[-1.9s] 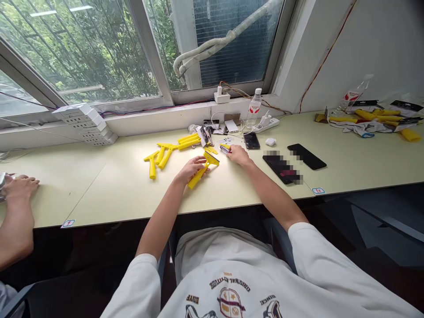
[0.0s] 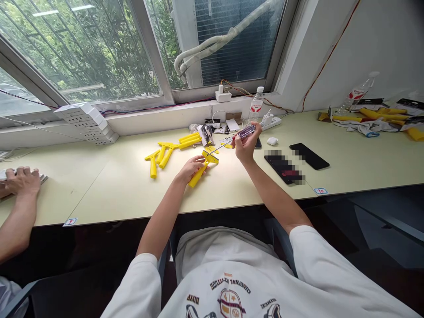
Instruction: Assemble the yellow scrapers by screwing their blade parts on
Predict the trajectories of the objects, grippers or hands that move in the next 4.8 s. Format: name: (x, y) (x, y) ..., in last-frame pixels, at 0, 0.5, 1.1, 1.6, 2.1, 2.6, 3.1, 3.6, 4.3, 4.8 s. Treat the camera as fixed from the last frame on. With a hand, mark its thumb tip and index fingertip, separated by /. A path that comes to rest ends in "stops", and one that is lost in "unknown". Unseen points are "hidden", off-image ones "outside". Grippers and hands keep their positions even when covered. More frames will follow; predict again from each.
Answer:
screwdriver with purple and red handle: (235, 139) (231, 144) (225, 142) stops
right hand: (233, 136)/(247, 122) (225, 146)/(238, 130) (229, 140)/(235, 125) (233, 139)/(237, 125) (236, 142)/(239, 128) (235, 143)/(240, 128) (234, 143)/(243, 129) (233, 142)/(242, 130) (236, 143)/(242, 130) (233, 144)/(239, 129)

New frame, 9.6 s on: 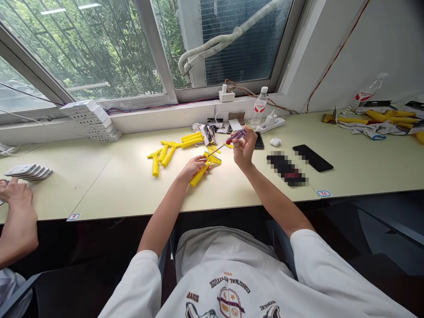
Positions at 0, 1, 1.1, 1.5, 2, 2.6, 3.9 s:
yellow scraper with blade: (202, 171) (202, 171) (202, 171) (202, 171) (202, 171) (202, 168) (206, 161)
screwdriver with purple and red handle: (229, 141) (229, 141) (228, 141) (228, 141) (228, 143) (224, 155) (217, 170)
right hand: (235, 142)/(243, 126) (235, 140)/(241, 122) (233, 140)/(238, 124) (231, 140)/(236, 130) (219, 144)/(218, 145) (213, 155)/(212, 155) (217, 156)/(221, 158)

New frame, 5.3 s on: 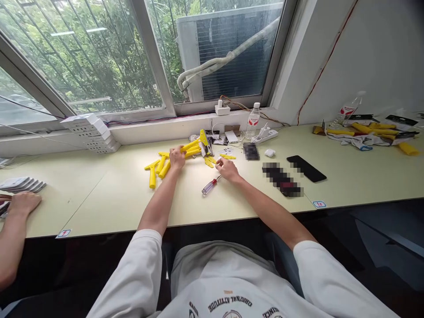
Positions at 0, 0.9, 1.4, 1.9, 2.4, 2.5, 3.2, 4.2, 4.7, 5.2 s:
yellow scraper with blade: (191, 145) (187, 146) (183, 151) (189, 154) (193, 164) (194, 164) (192, 165) (190, 165) (194, 164) (198, 163)
printed cardboard sleeve: hidden hidden (223, 141) (212, 164) (211, 167) (211, 168) (211, 166) (210, 167) (211, 165) (213, 161)
left hand: (185, 152)/(185, 148) (189, 154)/(189, 158) (191, 159)/(191, 159) (200, 161)/(197, 163) (208, 167)/(205, 165) (208, 167)/(206, 165) (207, 166)/(207, 162) (203, 163)/(200, 168) (205, 164)/(202, 169) (214, 170)/(209, 164)

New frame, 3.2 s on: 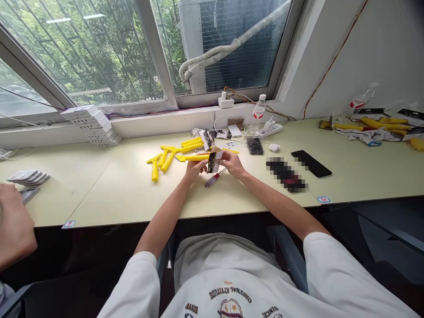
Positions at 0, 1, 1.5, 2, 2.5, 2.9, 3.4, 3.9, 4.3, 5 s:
yellow scraper with blade: (195, 158) (193, 158) (197, 158) (201, 156) (203, 149) (198, 151) (199, 150) (201, 162) (200, 161) (205, 159)
printed cardboard sleeve: (214, 160) (212, 160) (214, 158) (216, 154) (213, 156) (210, 157) (209, 157) (190, 147) (188, 147) (195, 148)
left hand: (209, 160)/(209, 156) (206, 157)/(203, 161) (208, 157)/(205, 162) (217, 164)/(212, 157) (216, 162)/(217, 160) (215, 162)/(214, 160) (214, 161)/(212, 158) (195, 150)/(194, 151) (192, 149)/(190, 148) (202, 155)/(202, 154)
right hand: (215, 161)/(217, 157) (214, 163)/(215, 157) (215, 163)/(216, 155) (218, 156)/(220, 156) (216, 159)/(214, 157) (212, 162)/(215, 159) (211, 164)/(218, 157) (210, 177)/(209, 173) (211, 177)/(210, 173) (211, 174)/(212, 171)

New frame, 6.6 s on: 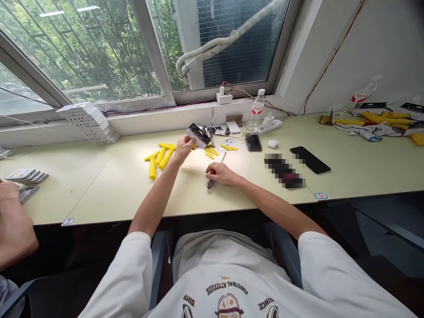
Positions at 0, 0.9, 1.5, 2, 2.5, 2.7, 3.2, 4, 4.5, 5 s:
screwdriver with purple and red handle: (215, 175) (215, 175) (215, 175) (215, 175) (224, 180) (232, 183) stops
printed cardboard sleeve: (199, 135) (207, 138) stops
yellow scraper handle: (167, 156) (167, 156) (167, 156) (167, 159) (166, 154) (180, 162) (195, 174) (198, 176) stops
left hand: (197, 139)/(194, 138) (201, 141)/(199, 138) (182, 138)/(178, 138) (173, 154)/(169, 151) (165, 148)/(163, 148) (183, 150)/(182, 154) (211, 165)/(209, 168) (212, 166)/(211, 170) (212, 166)/(211, 170) (213, 165)/(211, 166)
right hand: (207, 175)/(207, 175) (207, 175)/(207, 176) (207, 175)/(207, 176) (208, 173)/(208, 173) (212, 168)/(213, 171) (214, 165)/(215, 168) (235, 148)/(231, 144) (233, 149)/(231, 150) (235, 151)/(234, 150) (228, 151)/(227, 151)

